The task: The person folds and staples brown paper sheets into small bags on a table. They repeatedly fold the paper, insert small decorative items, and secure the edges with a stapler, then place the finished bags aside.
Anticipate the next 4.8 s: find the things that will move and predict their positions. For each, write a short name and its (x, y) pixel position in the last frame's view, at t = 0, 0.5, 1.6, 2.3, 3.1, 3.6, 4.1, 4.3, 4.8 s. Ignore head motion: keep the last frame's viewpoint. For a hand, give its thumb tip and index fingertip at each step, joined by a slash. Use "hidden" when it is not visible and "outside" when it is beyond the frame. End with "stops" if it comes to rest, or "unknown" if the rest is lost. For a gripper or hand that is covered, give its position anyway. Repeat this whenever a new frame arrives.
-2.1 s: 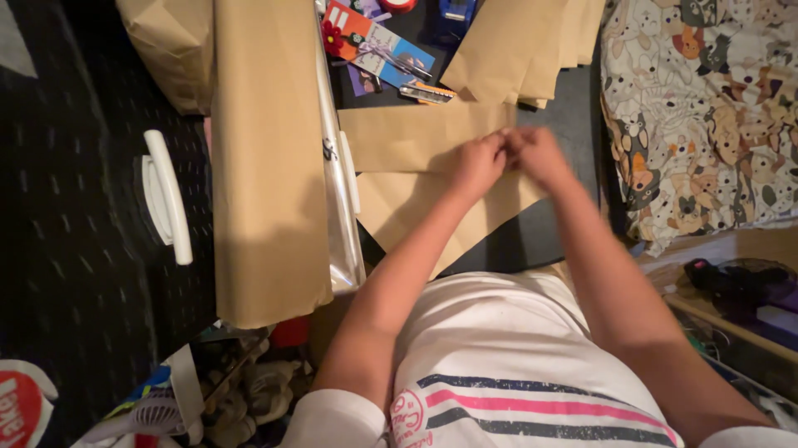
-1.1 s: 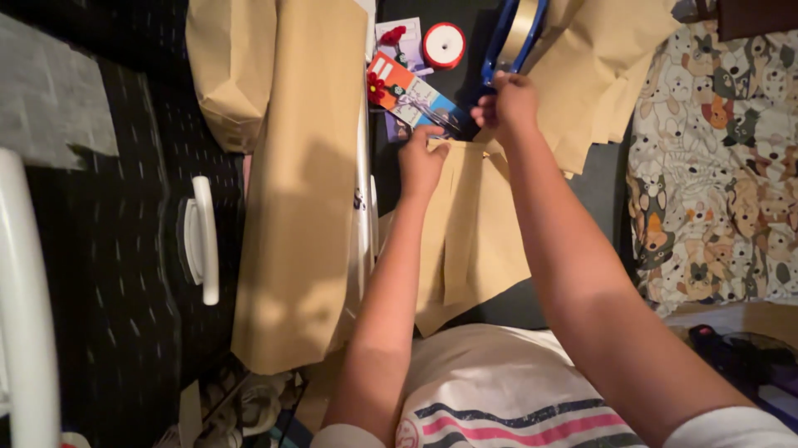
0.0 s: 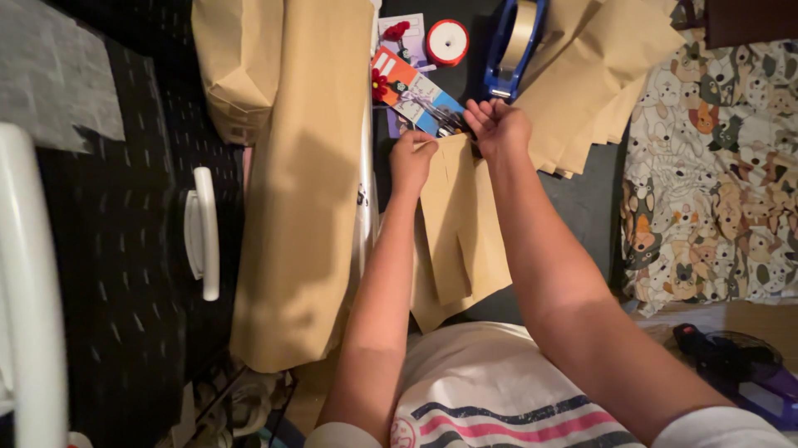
folded brown paper bag: (449, 218) (448, 221) (456, 238) (467, 225) (504, 191) (462, 215) (450, 227) (456, 205) (456, 194)
orange and blue card with red flower: (416, 92) (416, 92) (416, 92) (416, 92) (416, 92) (402, 90) (399, 93) (433, 42) (531, 58)
left hand: (434, 142)/(430, 139) (436, 147)/(432, 143) (449, 155)/(453, 142) (453, 162)/(444, 152) (437, 149)/(433, 144) (431, 196)/(419, 165) (454, 171)/(441, 150) (447, 161)/(441, 142) (429, 141)/(408, 96)
right hand: (500, 103)/(493, 100) (478, 100)/(472, 97) (456, 163)/(466, 137) (465, 167)/(466, 131) (498, 185)/(502, 162) (439, 136)/(426, 119) (423, 116)/(432, 90) (436, 78)/(445, 58) (537, 83)/(530, 65)

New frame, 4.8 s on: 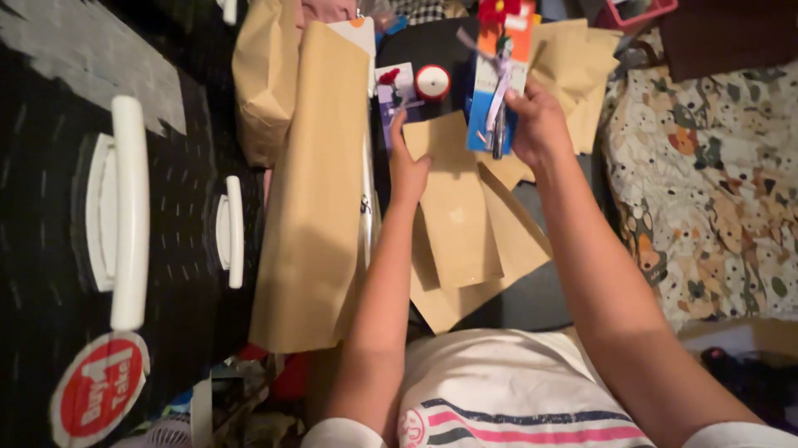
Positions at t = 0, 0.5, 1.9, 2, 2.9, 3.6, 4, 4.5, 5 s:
folded brown paper bag: (453, 202) (445, 219) (481, 227) (479, 229) (452, 238) (461, 237) stops
orange and blue card with red flower: (500, 77) (506, 131) (500, 111) (506, 106) (536, 80) (526, 95) (518, 92) (511, 100) (507, 105)
left hand: (424, 157)/(402, 119) (443, 153)/(425, 122) (462, 164)/(471, 140) (462, 164)/(472, 141) (444, 192)/(439, 163) (439, 173)/(452, 160) (439, 173)/(451, 162) (442, 181)/(448, 161) (434, 183)/(449, 169)
right hand: (507, 93)/(499, 80) (511, 137)/(508, 122) (501, 133)/(506, 116) (505, 130)/(512, 110) (529, 91)/(542, 71) (516, 111)/(530, 95) (511, 105)/(522, 90) (506, 110)/(514, 91) (498, 119)/(508, 96)

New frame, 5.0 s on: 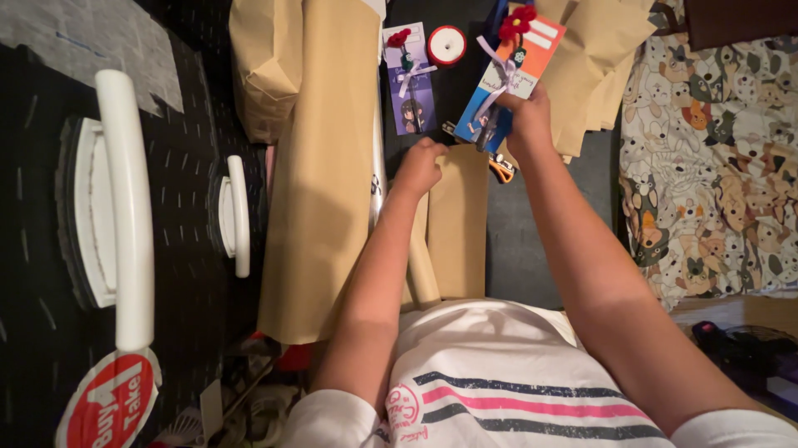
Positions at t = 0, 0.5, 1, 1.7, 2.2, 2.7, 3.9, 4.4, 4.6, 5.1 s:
folded brown paper bag: (458, 221) (459, 220) (471, 209) (488, 203) (480, 202) (479, 203) (480, 193) (475, 189) (479, 189) (476, 197)
orange and blue card with red flower: (509, 80) (506, 99) (514, 99) (521, 88) (533, 39) (537, 44) (498, 83) (490, 82) (486, 90) (477, 110)
left hand: (432, 162)/(448, 148) (434, 154)/(444, 138) (443, 136)/(443, 131) (451, 150)/(454, 135) (458, 133)/(463, 128) (453, 133)/(463, 126) (471, 123)/(467, 118) (469, 117)/(466, 113) (470, 120)/(467, 117) (471, 126)/(469, 119)
right hand: (499, 95)/(510, 71) (504, 114)/(508, 91) (508, 118)/(516, 93) (512, 114)/(525, 82) (517, 62)/(532, 42) (527, 61)/(543, 36) (509, 76)/(519, 55) (499, 66)/(521, 33) (483, 70)/(494, 53) (486, 110)/(489, 105)

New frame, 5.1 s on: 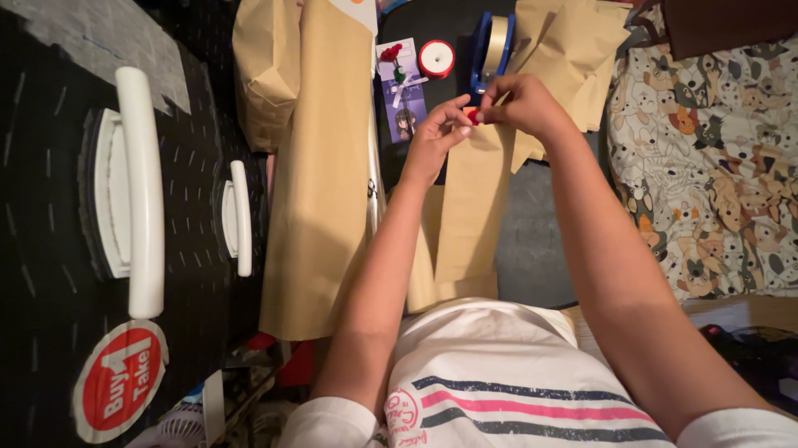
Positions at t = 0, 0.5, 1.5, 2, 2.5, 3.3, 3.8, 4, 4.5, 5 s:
folded brown paper bag: (475, 199) (467, 180) (464, 183) (470, 128) (452, 141) (459, 153) stops
brown paper sheet: (429, 255) (429, 255) (503, 177) (420, 173) stops
left hand: (467, 130)/(466, 124) (454, 113)/(451, 109) (430, 135)/(425, 129) (459, 88)/(458, 79) (452, 157)/(424, 101) (445, 134)/(429, 97) (420, 101)/(428, 112) (427, 104)/(436, 106) (444, 108)/(444, 101) (448, 103)/(444, 92)
right hand: (481, 115)/(484, 110) (494, 108)/(494, 104) (542, 138)/(561, 134) (518, 102)/(509, 89) (483, 141)/(485, 125) (475, 130)/(462, 123) (482, 79)/(482, 75) (460, 90)/(466, 68) (463, 80)/(473, 78) (466, 84)/(476, 69)

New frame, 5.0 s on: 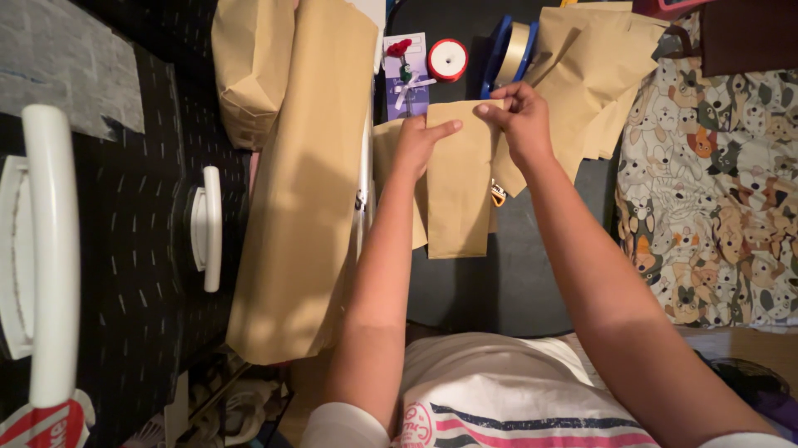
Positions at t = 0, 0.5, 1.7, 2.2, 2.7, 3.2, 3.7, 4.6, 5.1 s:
folded brown paper bag: (459, 179) (466, 187) (468, 190) (465, 193) (460, 194) (466, 193) (473, 200) (460, 208) (452, 214)
left hand: (458, 126)/(456, 112) (460, 125)/(463, 116) (442, 122)/(448, 116) (460, 127)/(458, 126) (455, 130)/(454, 129) (441, 132)/(448, 125) (464, 135)/(458, 131) (470, 136)/(465, 130) (454, 144)/(445, 141)
right hand: (480, 109)/(493, 94) (484, 120)/(481, 112) (500, 120)/(498, 110) (491, 122)/(490, 121) (481, 130)/(478, 120) (498, 129)/(492, 122) (485, 137)/(484, 134) (506, 101)/(504, 99) (487, 123)/(482, 119)

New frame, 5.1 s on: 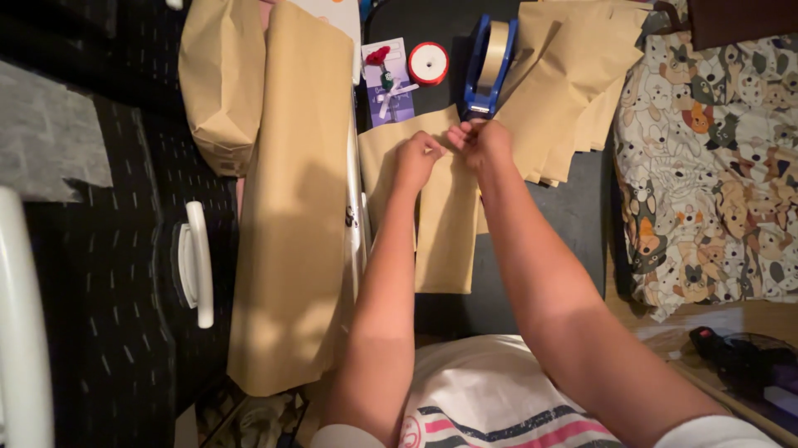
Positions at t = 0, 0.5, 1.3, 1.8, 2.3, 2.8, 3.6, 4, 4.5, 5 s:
folded brown paper bag: (448, 220) (460, 215) (462, 229) (459, 200) (526, 140) (519, 114) (515, 152) stops
brown paper sheet: (393, 174) (393, 174) (393, 174) (393, 174) (409, 194) (415, 196) (418, 229) (435, 230) (428, 222) (435, 222)
left hand: (442, 152)/(433, 149) (443, 146)/(435, 134) (450, 161)/(445, 139) (437, 142)/(428, 129) (440, 125)/(431, 119) (396, 165)/(389, 149) (435, 238)/(421, 203) (455, 242)/(450, 199) (421, 192)/(410, 169) (431, 211)/(413, 181)
right hand: (476, 126)/(470, 122) (470, 148)/(466, 122) (455, 162)/(469, 139) (486, 163)/(507, 119) (509, 159)/(543, 132) (484, 168)/(491, 139) (482, 222)/(489, 223) (468, 213)/(479, 200) (404, 146)/(435, 124) (417, 189)/(418, 170)

